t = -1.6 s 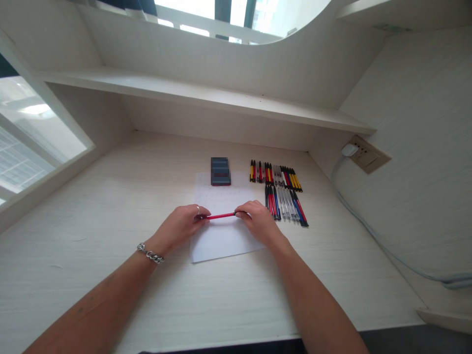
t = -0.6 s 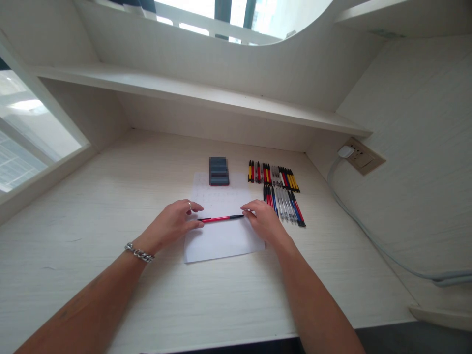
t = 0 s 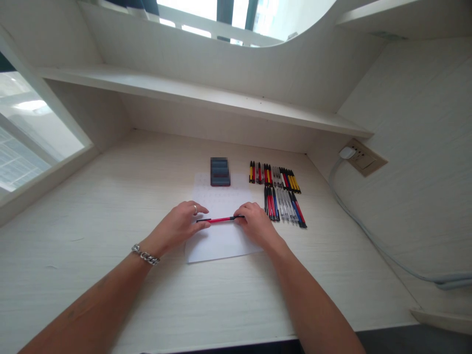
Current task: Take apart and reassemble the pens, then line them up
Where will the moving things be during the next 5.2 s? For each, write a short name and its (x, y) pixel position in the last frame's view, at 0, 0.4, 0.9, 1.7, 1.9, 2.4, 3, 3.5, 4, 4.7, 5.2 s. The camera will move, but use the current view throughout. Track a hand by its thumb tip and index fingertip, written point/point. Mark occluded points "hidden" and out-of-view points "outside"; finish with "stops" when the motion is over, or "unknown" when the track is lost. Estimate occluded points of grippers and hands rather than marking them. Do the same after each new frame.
red pen barrel: (217, 220) (216, 219) (216, 218) (216, 218) (217, 219) (217, 219) (217, 219) (213, 220) (208, 217) (208, 217) (205, 216)
black pen grip section: (237, 217) (232, 217) (226, 217) (229, 215) (227, 217) (228, 216) (230, 216) (231, 215) (245, 207) (222, 213) (222, 213)
left hand: (210, 223)/(209, 214) (213, 223)/(217, 222) (215, 220)/(216, 224) (215, 220)/(216, 224) (215, 220)/(216, 226) (215, 220)/(216, 227) (214, 221)/(219, 222) (205, 227)/(224, 218) (203, 220)/(215, 218) (203, 220)/(215, 217) (202, 218)/(211, 217)
right hand: (238, 219)/(234, 218) (230, 220)/(227, 216) (230, 217)/(227, 220) (230, 217)/(228, 214) (232, 215)/(230, 218) (230, 218)/(228, 215) (230, 220)/(228, 215) (233, 218)/(229, 216) (246, 209)/(245, 204) (236, 206)/(231, 204) (242, 209)/(238, 210)

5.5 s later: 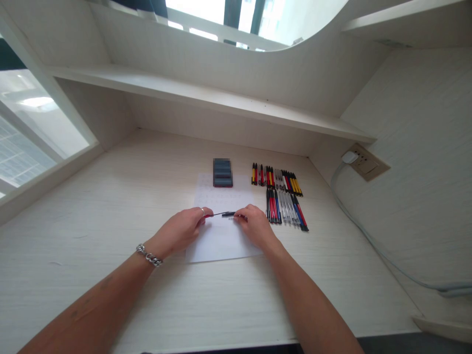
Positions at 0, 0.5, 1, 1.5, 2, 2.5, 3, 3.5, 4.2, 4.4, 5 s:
red pen barrel: (207, 217) (212, 220) (203, 213) (215, 223) (215, 226) (209, 215) (216, 223) (225, 232) (226, 233) (227, 233) (222, 220)
thin ink refill: (219, 213) (223, 219) (230, 222) stops
left hand: (205, 218)/(214, 217) (209, 223)/(220, 221) (204, 214)/(209, 211) (215, 225)/(222, 224) (213, 227)/(217, 229) (210, 218)/(211, 215) (218, 224)/(219, 222) (219, 233)/(221, 230) (202, 213)/(200, 215) (203, 213)/(200, 215) (218, 227)/(220, 226)
right hand: (238, 217)/(234, 219) (233, 217)/(229, 217) (246, 218)/(242, 221) (230, 215)/(225, 224) (224, 221)/(219, 229) (233, 226)/(227, 223) (229, 224)/(225, 221) (242, 230)/(240, 231) (243, 229)/(242, 227) (240, 237)/(240, 230) (235, 221)/(232, 218)

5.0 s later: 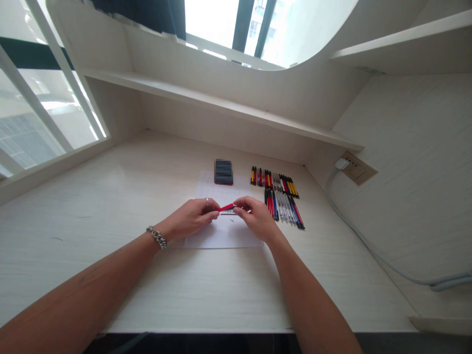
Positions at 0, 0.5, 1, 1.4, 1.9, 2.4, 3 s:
red pen barrel: (223, 208) (222, 206) (221, 211) (221, 212) (222, 206) (213, 199) (213, 200)
thin ink refill: (229, 214) (229, 214) (229, 214) (229, 214) (229, 214) (239, 204) (239, 203)
left hand: (220, 214)/(221, 215) (218, 212)/(218, 212) (219, 215)/(219, 215) (220, 216)/(220, 216) (220, 212)/(223, 210) (214, 205)/(215, 205) (213, 205)/(214, 206)
right hand: (235, 210)/(233, 208) (240, 205)/(238, 206) (237, 207)/(233, 207) (237, 209)/(231, 208) (241, 207)/(237, 205) (249, 208)/(246, 210) (252, 204)/(245, 204)

